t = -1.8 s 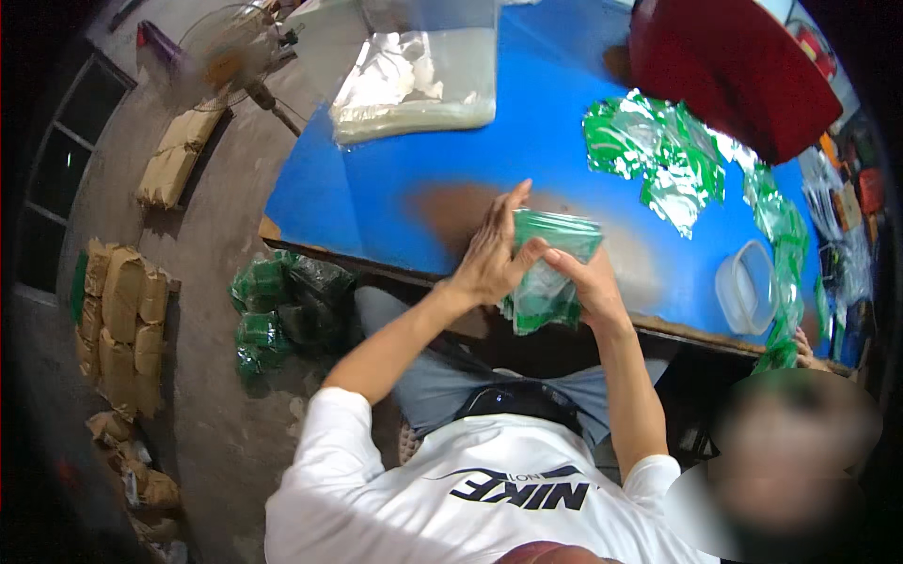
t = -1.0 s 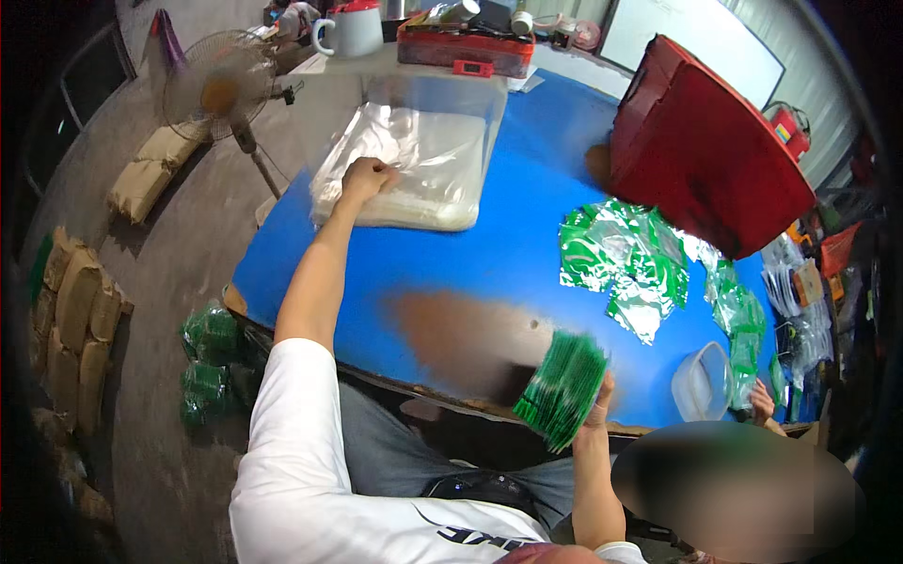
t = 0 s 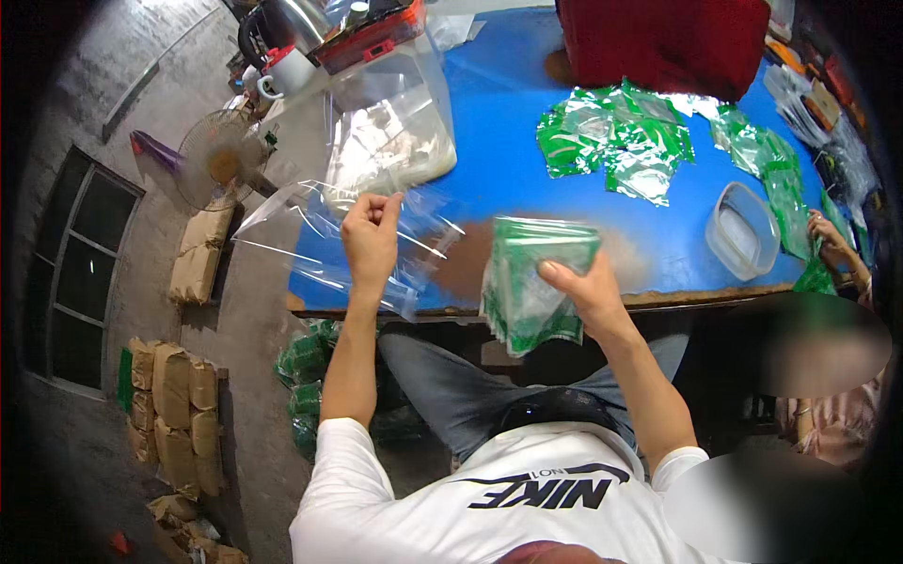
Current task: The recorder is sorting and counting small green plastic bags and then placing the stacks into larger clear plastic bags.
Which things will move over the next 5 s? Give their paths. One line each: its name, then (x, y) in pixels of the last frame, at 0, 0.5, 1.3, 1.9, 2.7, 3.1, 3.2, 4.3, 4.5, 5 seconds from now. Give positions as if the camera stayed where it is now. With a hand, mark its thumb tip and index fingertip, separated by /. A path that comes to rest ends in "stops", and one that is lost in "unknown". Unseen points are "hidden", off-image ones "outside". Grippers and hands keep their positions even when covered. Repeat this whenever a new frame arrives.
stack of small green plastic bags: (536, 282) (481, 273) (552, 241) (542, 238) (509, 265) (525, 282) (525, 273) (495, 247) (487, 239) (492, 236)
large clear plastic bag: (353, 243) (399, 229) (526, 222) (558, 257) (556, 287) (557, 298) (553, 292) (521, 282) (505, 277) (510, 275)
left hand: (400, 198)/(393, 211) (436, 201)/(433, 215) (492, 215)/(491, 221) (583, 322)/(560, 296) (678, 320)/(683, 307) (471, 236)/(505, 236) (465, 236)/(496, 238) (450, 236)/(457, 233) (425, 228)/(413, 220) (412, 302)/(427, 279)
right hand: (541, 263)/(535, 239) (480, 227)/(473, 237) (547, 196)/(550, 200) (535, 228)/(542, 206) (502, 271)/(505, 236) (526, 220)/(515, 242) (548, 211)/(514, 235) (539, 243)/(517, 259) (523, 253)/(513, 264) (610, 301)/(607, 271)

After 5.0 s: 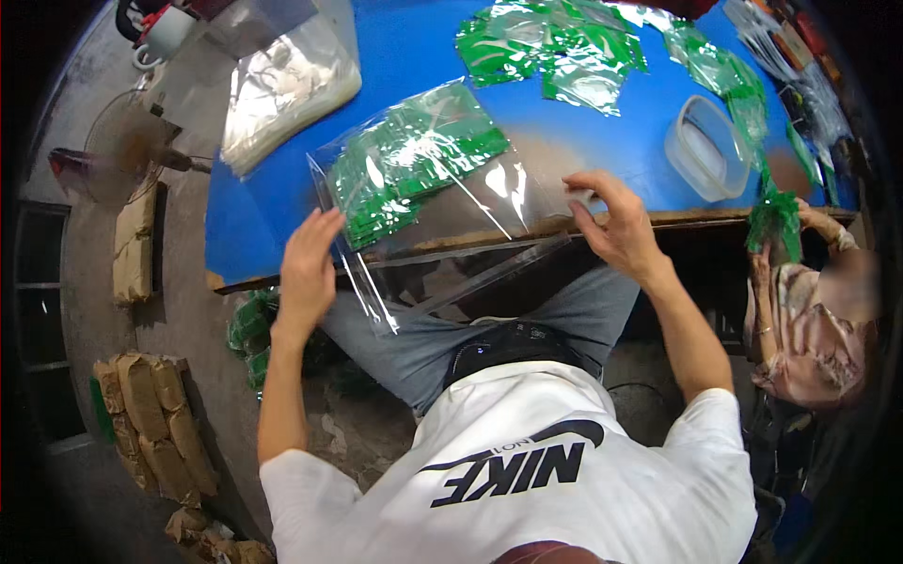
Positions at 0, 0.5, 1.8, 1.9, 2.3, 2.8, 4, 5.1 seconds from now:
stack of small green plastic bags: (412, 158) (360, 133) (400, 152) (419, 136) (335, 171) (305, 181) stops
large clear plastic bag: (437, 204) (339, 106) (427, 198) (451, 182) (366, 218) (336, 217) stops
fanned bunch of small green plastic bags: (497, 42) (497, 42) (497, 42) (510, 37) (509, 89) (496, 169) (500, 238) (478, 241)
loose pile of small green plastic bags: (581, 49) (581, 49) (581, 49) (600, 25) (581, 33) (555, 49) (555, 49) (562, 46)
left hand: (330, 250)/(342, 221) (244, 139)/(256, 125) (429, 162)/(422, 123) (449, 158)/(442, 117) (346, 202)/(337, 158) (455, 257)/(473, 267) (512, 271)/(507, 252) (502, 279)/(492, 250)
right hand: (562, 224)/(556, 189) (487, 30)/(484, 28) (526, 66)/(538, 51) (517, 37)/(542, 11) (519, 98)/(542, 55) (498, 233)/(490, 180) (607, 173)/(608, 141) (507, 75)/(516, 58)

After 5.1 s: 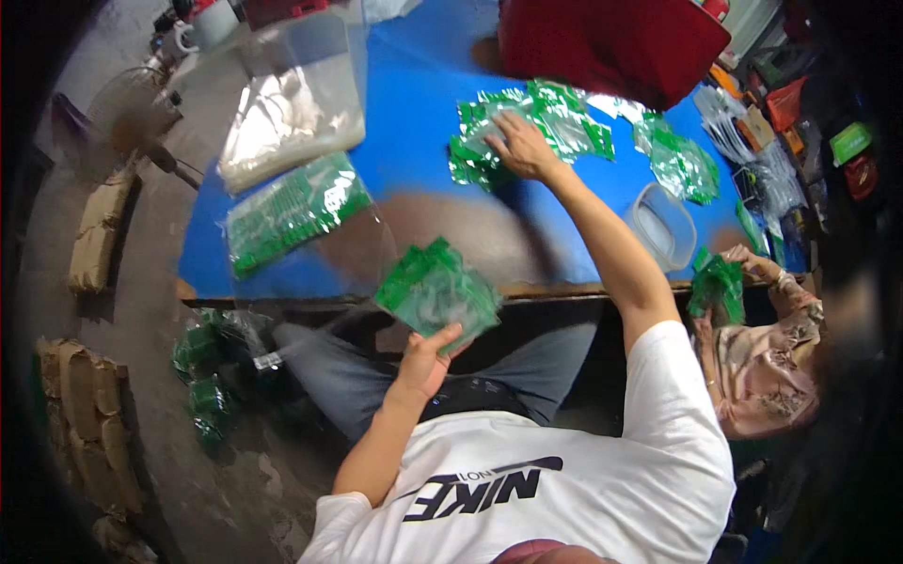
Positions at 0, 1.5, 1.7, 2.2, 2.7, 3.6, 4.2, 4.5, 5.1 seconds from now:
fanned bunch of small green plastic bags: (439, 293) (405, 319) (398, 322) (409, 312) (396, 316) (415, 303) (402, 316) (404, 307) (412, 307)
loose pile of small green plastic bags: (529, 130) (521, 129) (521, 129) (521, 129) (521, 129) (521, 129) (521, 129) (521, 129) (500, 156)
left hand: (456, 331)/(448, 305) (427, 358)/(415, 325) (412, 354)/(401, 325) (414, 350)/(404, 319) (401, 361)/(406, 328) (418, 331)/(421, 311) (395, 351)/(403, 328) (411, 338)/(414, 317) (413, 341)/(407, 317)
right hand: (478, 151)/(488, 136) (470, 304)/(468, 292) (472, 291)/(473, 234) (457, 292)/(461, 254) (453, 304)/(447, 300) (485, 284)/(465, 264) (456, 242)/(444, 212) (468, 299)/(456, 282) (488, 178)/(516, 153)

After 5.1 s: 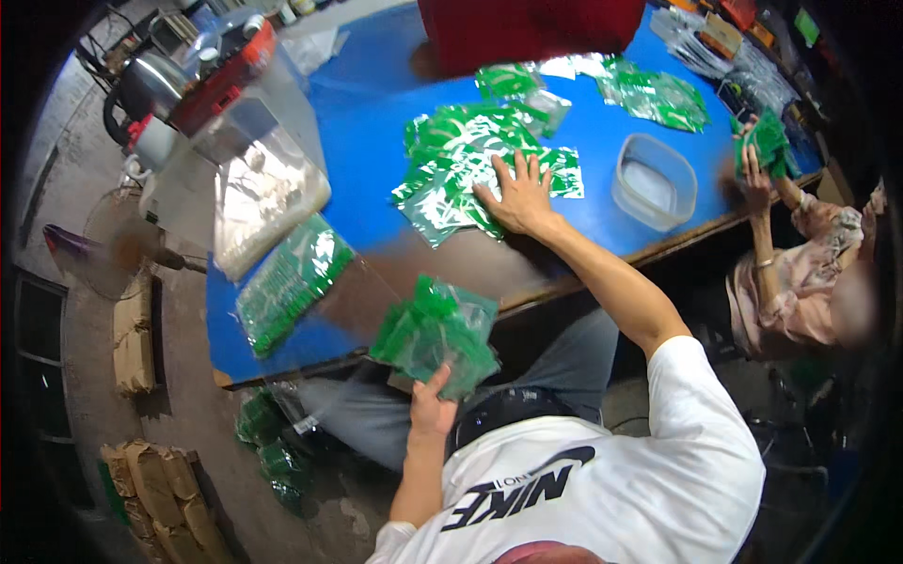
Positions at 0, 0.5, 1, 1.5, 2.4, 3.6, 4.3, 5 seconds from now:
fanned bunch of small green plastic bags: (437, 336) (448, 335) (433, 333) (427, 340) (433, 350) (436, 325) (426, 337) (416, 339)
loose pile of small green plastic bags: (480, 162) (475, 187) (465, 191) (465, 191) (465, 191) (487, 154) (480, 158) (486, 148)
left hand: (444, 370)/(436, 346) (459, 366)/(450, 338) (445, 365)/(444, 339) (448, 369)/(432, 342) (441, 386)/(433, 358) (447, 366)/(437, 335) (438, 373)/(424, 347) (410, 372)/(418, 347)
right hand: (477, 187)/(499, 152) (485, 273)/(490, 243) (512, 272)/(504, 279) (479, 312)/(461, 286) (461, 277)/(462, 253) (475, 179)/(488, 162) (437, 253)/(442, 204) (503, 199)/(521, 182)

